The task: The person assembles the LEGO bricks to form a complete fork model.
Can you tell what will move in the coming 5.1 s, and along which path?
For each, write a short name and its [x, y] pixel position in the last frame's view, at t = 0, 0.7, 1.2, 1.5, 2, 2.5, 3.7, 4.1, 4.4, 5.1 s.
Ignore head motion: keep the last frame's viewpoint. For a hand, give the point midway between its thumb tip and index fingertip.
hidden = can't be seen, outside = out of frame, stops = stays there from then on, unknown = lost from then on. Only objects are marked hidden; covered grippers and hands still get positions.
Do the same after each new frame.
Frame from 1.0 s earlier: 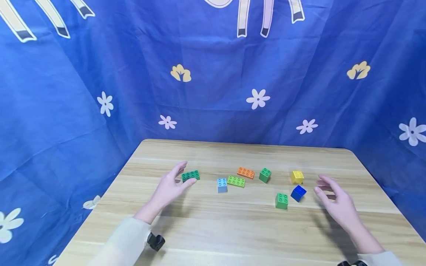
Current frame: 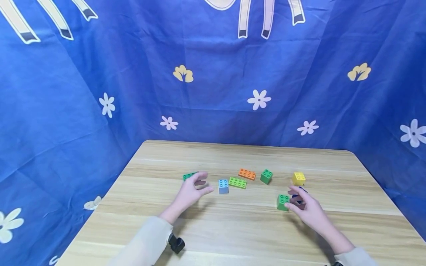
light blue square brick: [224, 186] [224, 186] [224, 186] [224, 185] [224, 187] [229, 191] [239, 201] stops
bright green square brick: [283, 202] [283, 202] [283, 201] [284, 201] [282, 203] [277, 200] [261, 197] [258, 195] [254, 193] [246, 193]
left hand: [199, 181] [209, 184] [211, 184] [211, 184] [211, 184] [216, 188] [227, 199] stops
right hand: [276, 196] [275, 200] [274, 200] [274, 200] [272, 202] [267, 199] [250, 196] [246, 193] [243, 192] [235, 192]

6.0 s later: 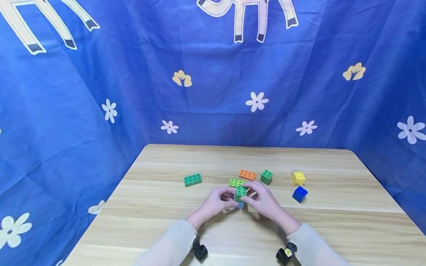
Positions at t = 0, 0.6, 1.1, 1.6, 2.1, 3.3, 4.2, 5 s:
light blue square brick: [239, 203] [239, 204] [239, 205] [239, 206] [239, 206] [221, 199] [202, 198] [199, 198]
bright green square brick: [241, 194] [239, 195] [239, 194] [239, 195] [239, 195] [219, 187] [200, 187] [196, 188]
left hand: [227, 200] [226, 200] [226, 199] [226, 199] [227, 200] [208, 193] [188, 190] [184, 192]
right hand: [230, 193] [228, 194] [227, 194] [227, 195] [228, 196] [234, 193] [249, 195] [255, 196]

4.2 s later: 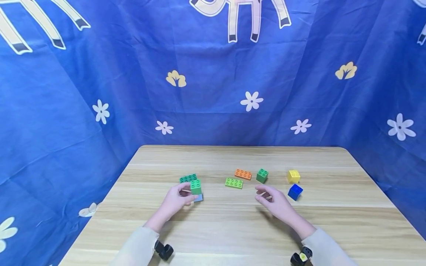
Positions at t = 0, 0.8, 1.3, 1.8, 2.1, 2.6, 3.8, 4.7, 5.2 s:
left hand: [184, 191] [180, 192] [175, 181] [182, 172] [195, 173] [210, 179] [217, 183] [219, 183] [220, 185]
right hand: [245, 193] [251, 194] [249, 192] [245, 190] [241, 187] [238, 182] [235, 177] stops

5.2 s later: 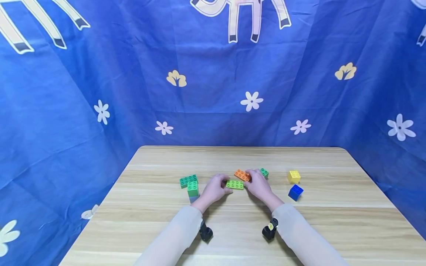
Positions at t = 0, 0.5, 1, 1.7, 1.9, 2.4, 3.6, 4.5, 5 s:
lime green flat brick: [235, 185] [234, 187] [232, 189] [230, 192] [230, 194] [230, 199] [229, 206] stops
orange flat brick: [242, 176] [242, 176] [243, 177] [246, 186] [247, 189] [248, 196] [248, 206] stops
left hand: [220, 185] [219, 189] [217, 191] [215, 194] [215, 195] [214, 200] [214, 207] stops
right hand: [233, 177] [234, 178] [236, 181] [240, 188] [241, 190] [242, 197] [243, 208] stops

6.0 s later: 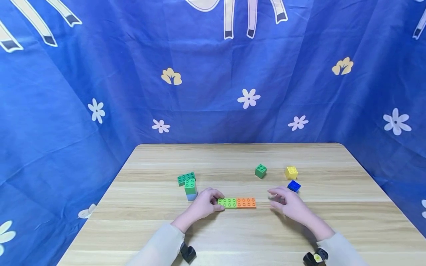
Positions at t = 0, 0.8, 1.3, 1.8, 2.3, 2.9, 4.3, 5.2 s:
dark blue square brick: [294, 187] [294, 187] [294, 187] [294, 187] [293, 188] [290, 189] [267, 190] [256, 196]
right hand: [258, 198] [285, 188] [290, 185] [286, 185] [283, 188] [280, 187] [257, 189] [246, 196]

